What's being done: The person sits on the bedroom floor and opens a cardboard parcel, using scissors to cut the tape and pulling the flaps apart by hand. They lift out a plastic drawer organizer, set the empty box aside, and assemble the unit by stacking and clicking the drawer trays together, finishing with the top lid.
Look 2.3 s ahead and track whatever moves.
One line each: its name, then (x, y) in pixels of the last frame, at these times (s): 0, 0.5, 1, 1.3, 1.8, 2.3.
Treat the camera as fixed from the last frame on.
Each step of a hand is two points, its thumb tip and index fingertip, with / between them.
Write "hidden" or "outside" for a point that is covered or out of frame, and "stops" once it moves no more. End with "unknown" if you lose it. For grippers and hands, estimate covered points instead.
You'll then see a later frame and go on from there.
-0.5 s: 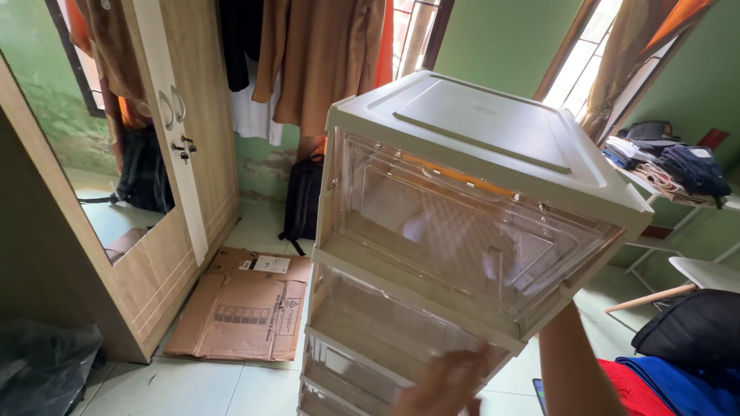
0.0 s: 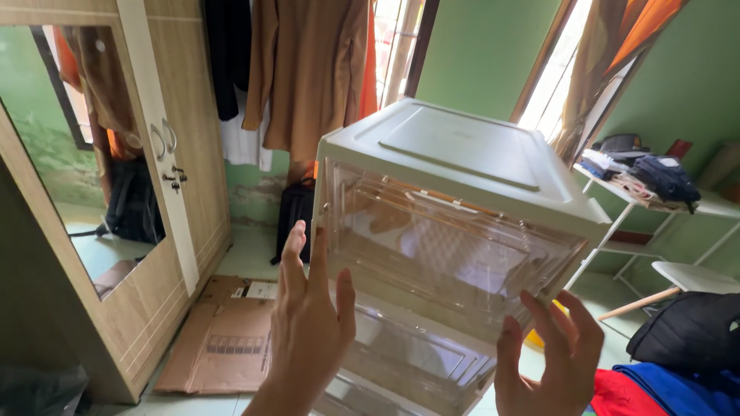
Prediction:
white plastic drawer organizer with clear fronts: (434, 266) (461, 275) (442, 278) (457, 254) (464, 246) (459, 265)
left hand: (344, 271)/(318, 225) (375, 285)/(372, 243) (373, 226)/(371, 189) (365, 226)/(365, 202) (374, 221)/(371, 197) (377, 227)/(378, 206)
right hand: (516, 319)/(530, 296) (555, 299)/(574, 266) (528, 270)/(568, 238) (531, 253)/(543, 233) (533, 250)/(531, 229) (569, 263)/(558, 243)

